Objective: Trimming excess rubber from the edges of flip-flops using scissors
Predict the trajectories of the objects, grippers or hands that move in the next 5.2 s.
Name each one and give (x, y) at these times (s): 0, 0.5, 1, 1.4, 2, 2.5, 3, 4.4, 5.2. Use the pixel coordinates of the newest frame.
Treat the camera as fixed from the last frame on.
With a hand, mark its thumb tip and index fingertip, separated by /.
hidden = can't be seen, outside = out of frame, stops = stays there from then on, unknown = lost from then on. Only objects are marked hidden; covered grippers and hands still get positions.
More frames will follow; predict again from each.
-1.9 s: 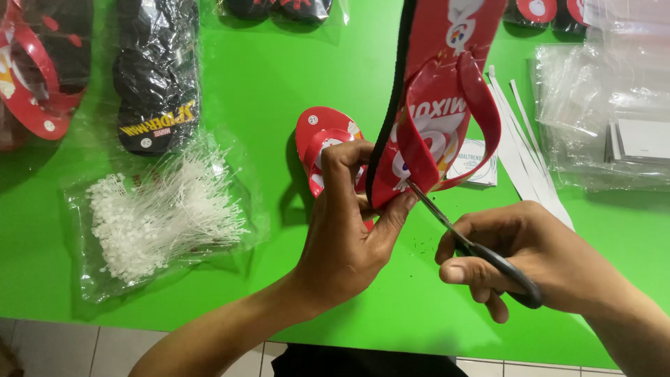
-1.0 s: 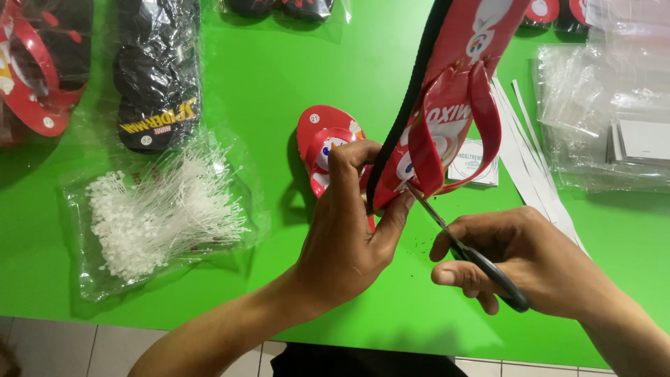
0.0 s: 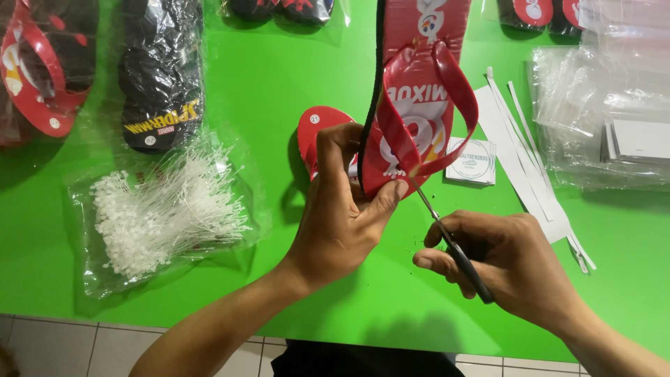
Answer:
red snowman flip-flop: (416, 86) (403, 80) (390, 75) (404, 74) (424, 160) (402, 188) (401, 104) (394, 102) (394, 102)
red snowman flip-flop: (320, 159) (320, 159) (320, 159) (320, 159) (320, 159) (320, 159) (320, 159) (320, 159) (405, 174)
black-handled scissors: (450, 241) (462, 224) (481, 194) (478, 188) (571, 178) (498, 212) (496, 198) (514, 191) (473, 196)
left hand: (402, 181)/(370, 137) (370, 160)/(357, 124) (356, 142)/(336, 108) (363, 145)/(347, 113) (380, 149)/(372, 102) (380, 133)/(375, 115) (427, 37)/(402, 15) (460, 229)/(432, 193) (387, 156)/(356, 172)
right hand: (418, 263)/(434, 263) (441, 241)/(462, 218) (452, 195)/(476, 172) (447, 189)/(475, 165) (508, 180)/(573, 142) (463, 224)/(473, 197) (494, 194)/(495, 188) (514, 180)/(517, 172) (446, 222)/(437, 185)

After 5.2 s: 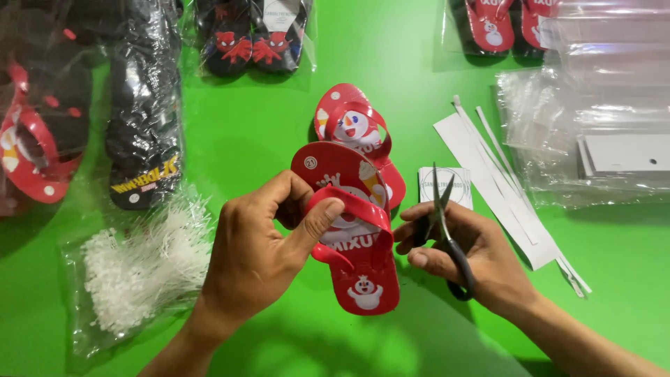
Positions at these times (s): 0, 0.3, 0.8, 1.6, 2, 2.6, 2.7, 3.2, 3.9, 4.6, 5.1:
red snowman flip-flop: (349, 225) (388, 221) (383, 242) (348, 207) (319, 192) (321, 193) (322, 194) (323, 194) (328, 196) (346, 207) (346, 209)
black-handled scissors: (442, 230) (454, 243) (471, 251) (467, 239) (457, 243) (457, 242) (456, 242) (458, 241) (454, 242) (449, 244) (450, 246)
left hand: (339, 204)/(313, 221) (377, 213)/(317, 177) (376, 230)/(347, 172) (326, 199)/(283, 162) (294, 182)/(248, 153) (300, 187)/(245, 157) (299, 187)/(246, 157) (299, 185)/(247, 157) (306, 187)/(257, 160) (330, 200)/(282, 167) (330, 202)/(282, 168)
right hand: (416, 260)/(408, 220) (425, 260)/(424, 226) (434, 275)/(439, 227) (457, 266)/(460, 216) (448, 270)/(456, 227) (449, 260)/(455, 225) (449, 261)/(455, 226) (464, 261)/(461, 223) (450, 260)/(454, 226) (457, 259)/(450, 229) (451, 267)/(451, 230)

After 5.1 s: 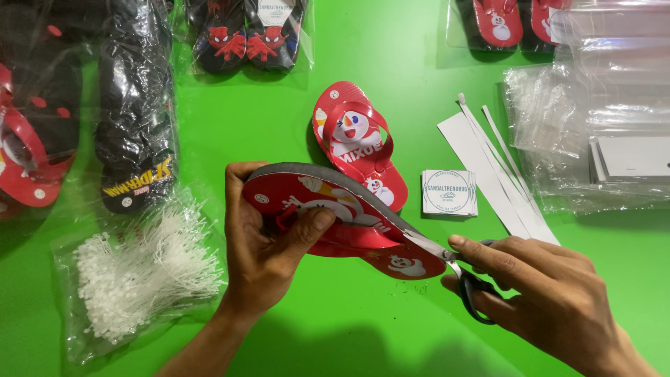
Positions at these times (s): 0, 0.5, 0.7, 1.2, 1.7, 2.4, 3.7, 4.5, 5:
red snowman flip-flop: (343, 222) (345, 223) (345, 223) (346, 225) (348, 225) (354, 228) (361, 233) stops
left hand: (327, 215)/(276, 178) (329, 215)/(283, 179) (328, 214)/(283, 179) (329, 214)/(286, 178) (330, 213)/(289, 180) (337, 215)/(298, 181) (343, 217)/(304, 183) (342, 217)/(308, 183) (345, 218)/(310, 184)
right hand: (454, 280)/(454, 244) (459, 277)/(455, 243) (462, 278)/(457, 243) (463, 279)/(456, 246) (463, 280)/(454, 244) (468, 284)/(459, 242) (463, 274)/(453, 243) (465, 275)/(456, 243) (460, 277)/(456, 242)

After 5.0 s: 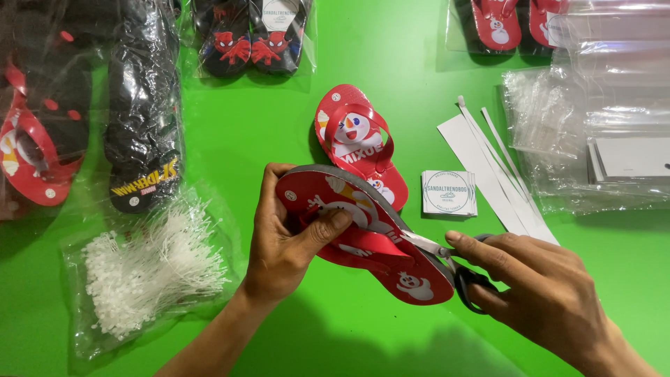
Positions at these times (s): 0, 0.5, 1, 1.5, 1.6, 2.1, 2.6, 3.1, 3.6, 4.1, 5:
red snowman flip-flop: (364, 234) (362, 234) (363, 234) (363, 235) (364, 235) (364, 236) (359, 253) (362, 258) (359, 252) (358, 248) (358, 244)
right hand: (459, 275)/(454, 240) (459, 276)/(454, 240) (460, 276)/(452, 242) (457, 275)/(451, 243) (456, 274)/(450, 243) (459, 274)/(451, 242) (442, 285)/(441, 243) (435, 285)/(437, 246) (447, 281)/(440, 248) (454, 278)/(438, 251) (456, 280)/(440, 249)

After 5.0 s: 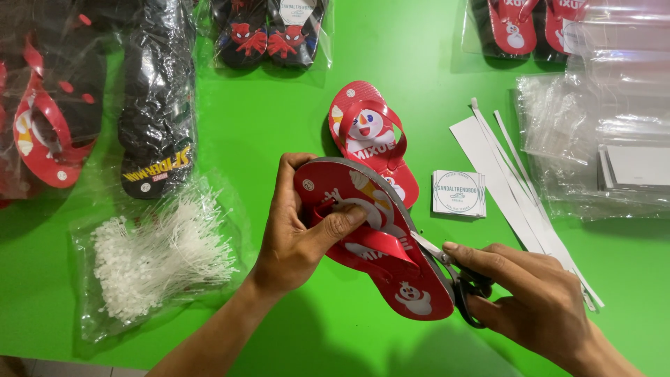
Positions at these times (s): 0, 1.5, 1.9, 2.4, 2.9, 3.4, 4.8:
red snowman flip-flop: (373, 239) (370, 234) (385, 246) (397, 260) (398, 259) (395, 255) (394, 256)
black-handled scissors: (450, 264) (451, 259) (461, 254) (459, 265) (461, 265) (457, 259) (458, 259)
left hand: (359, 212)/(327, 176) (355, 210)/(323, 174) (364, 223)/(337, 183) (380, 237)/(354, 194) (382, 236)/(354, 196) (381, 234)/(353, 193) (389, 241)/(358, 198)
right hand: (466, 280)/(452, 248) (460, 273)/(453, 244) (483, 273)/(462, 241) (472, 283)/(462, 248) (462, 281)/(463, 246) (472, 276)/(459, 244) (456, 276)/(460, 241)

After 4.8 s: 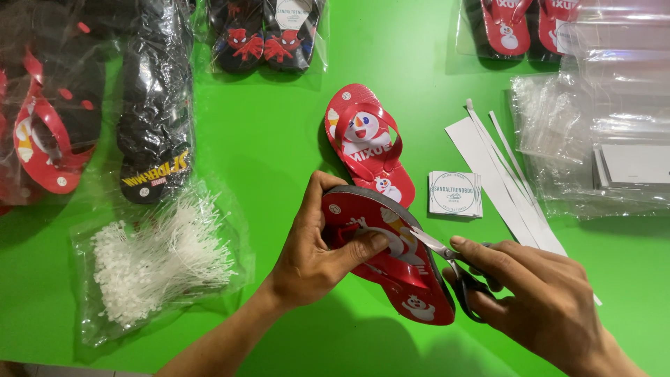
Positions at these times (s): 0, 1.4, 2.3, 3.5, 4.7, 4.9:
red snowman flip-flop: (388, 257) (420, 243) (399, 235) (397, 251) (398, 242) (399, 240)
black-handled scissors: (453, 259) (491, 217) (506, 212) (511, 283) (525, 224) (526, 222)
left hand: (383, 241)/(352, 199) (367, 235)/(362, 153) (374, 256)/(339, 156) (388, 308)/(375, 194) (404, 311)/(368, 190) (398, 281)/(373, 188)
right hand: (451, 276)/(454, 241) (471, 248)/(469, 215) (482, 242)/(472, 202) (450, 304)/(486, 238) (480, 260)/(503, 216) (482, 256)/(502, 216)

